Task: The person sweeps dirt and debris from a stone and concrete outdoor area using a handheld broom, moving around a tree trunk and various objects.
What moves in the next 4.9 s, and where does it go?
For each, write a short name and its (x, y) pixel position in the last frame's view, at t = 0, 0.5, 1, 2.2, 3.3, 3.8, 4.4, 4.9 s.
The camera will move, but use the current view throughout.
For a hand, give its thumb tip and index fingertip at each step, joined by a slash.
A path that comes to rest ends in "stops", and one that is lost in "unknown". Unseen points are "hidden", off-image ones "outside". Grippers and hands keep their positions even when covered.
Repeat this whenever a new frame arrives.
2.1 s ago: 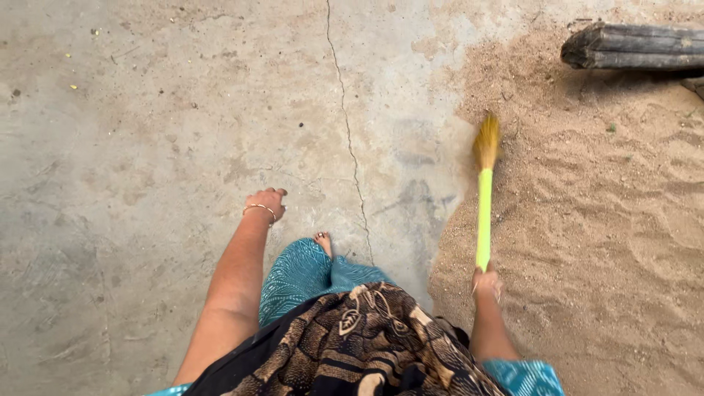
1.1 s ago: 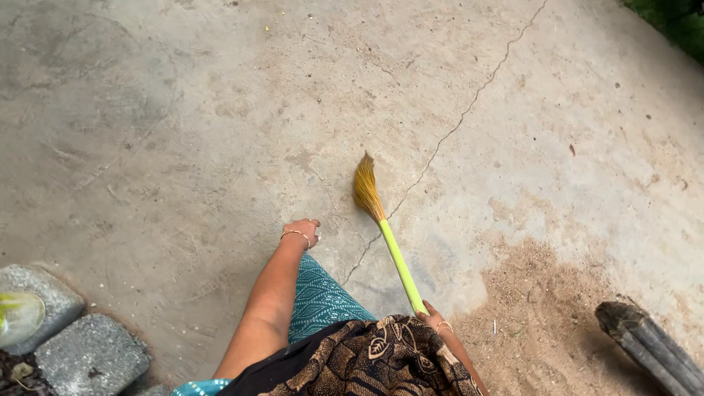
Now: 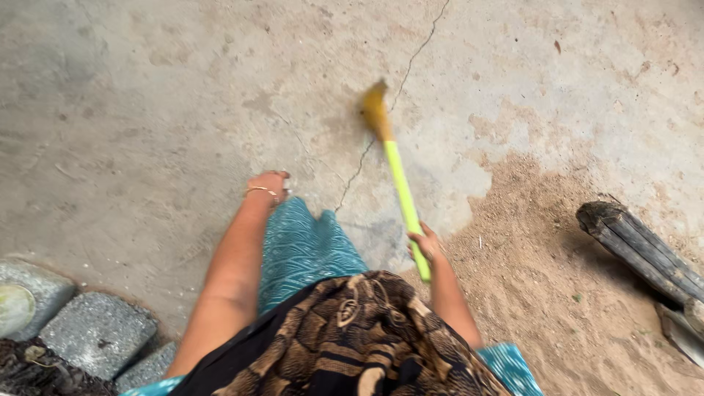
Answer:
grass broom with lime-green handle: (398, 176) (476, 214) (475, 179) (406, 195) (215, 287) (212, 352) (180, 313) (168, 290)
left hand: (288, 192)/(288, 176) (279, 207)/(278, 190) (289, 201)/(290, 185) (296, 210)/(296, 193) outside outside outside outside
right hand: (408, 235)/(419, 220) (462, 253)/(456, 258) (462, 237)/(462, 234) (399, 224)/(397, 230) (307, 294)/(291, 271) (275, 321)/(261, 304) (252, 260)/(230, 250) (218, 265)/(196, 256)

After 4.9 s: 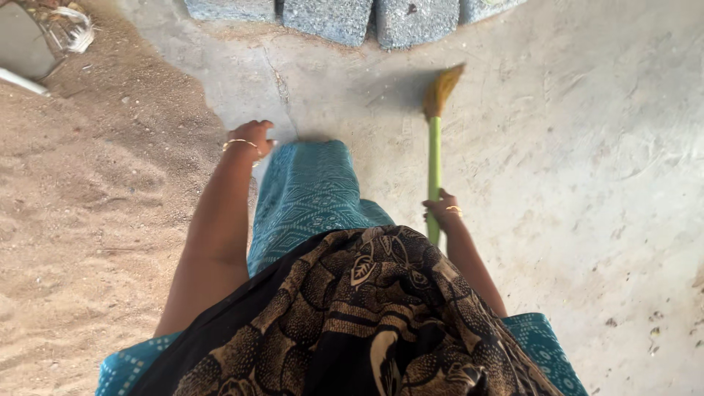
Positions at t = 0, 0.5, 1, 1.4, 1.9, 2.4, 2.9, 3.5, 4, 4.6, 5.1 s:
grass broom with lime-green handle: (435, 148) (414, 174) (382, 186) (390, 173) (451, 190) (423, 175) (394, 203) (415, 201) (407, 177) (462, 176) (476, 181)
left hand: (273, 144)/(270, 125) (281, 168)/(277, 148) (261, 198)/(252, 179) (269, 201)/(261, 182) (311, 185)/(307, 166) (278, 198)/(270, 181) (286, 198)/(279, 180) (277, 203)/(269, 186) (296, 202)/(290, 185) (334, 185)/(328, 168) (325, 190)/(319, 173)
right hand: (423, 203)/(437, 187) (426, 232)/(427, 219) (391, 236)/(394, 224) (408, 225)/(405, 209) (461, 277)/(473, 254) (445, 226)/(442, 210) (424, 255)/(425, 238) (450, 277)/(451, 247) (445, 221)/(444, 202) (499, 239)/(498, 212) (500, 242)/(504, 212)

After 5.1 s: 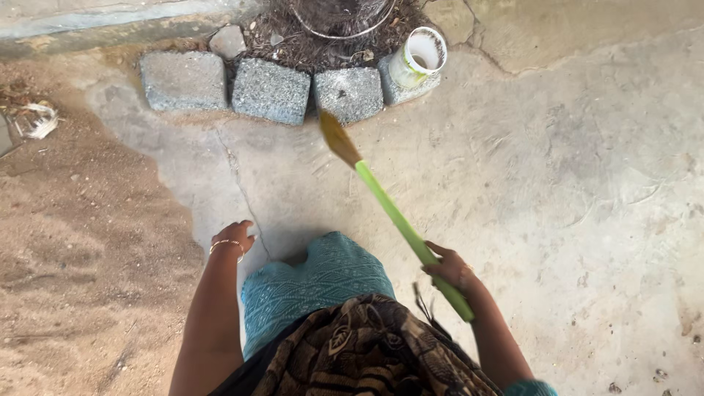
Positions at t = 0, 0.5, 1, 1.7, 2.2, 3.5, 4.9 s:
grass broom with lime-green handle: (393, 211) (415, 241) (347, 208) (328, 234) (352, 343) outside outside
left hand: (255, 236)/(250, 221) (241, 240)/(238, 224) (215, 266)/(211, 251) (239, 200)/(249, 188) (295, 251)/(306, 238) (452, 365)/(461, 359) (492, 350)/(498, 342)
right hand: (423, 268)/(426, 240) (428, 290)/(434, 270) (388, 269)/(389, 247) (340, 330)/(355, 300) outside outside outside

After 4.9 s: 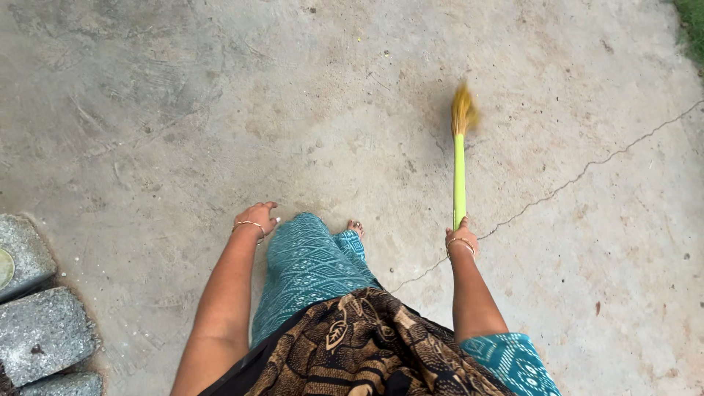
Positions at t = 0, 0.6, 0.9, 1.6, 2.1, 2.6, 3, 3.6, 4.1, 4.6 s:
grass broom with lime-green handle: (460, 165) (312, 196) (429, 142) (316, 129) (445, 73) (355, 57) (343, 65) outside (349, 28) outside
left hand: (278, 222)/(274, 206) (297, 195)/(292, 184) (303, 189)/(298, 177) (306, 135)/(308, 127) (288, 100)/(289, 93) (299, 71)/(301, 63) (303, 56)/(303, 49) (330, 31)/(329, 26) outside outside
right hand: (448, 229)/(467, 217) (379, 220)/(366, 209) (472, 206)/(479, 193) (380, 167)/(383, 159) (462, 128)/(473, 123) (417, 121)/(415, 114) (407, 110)/(399, 104) (462, 64)/(473, 54) (397, 54)/(398, 61) (466, 4)/(482, 5)

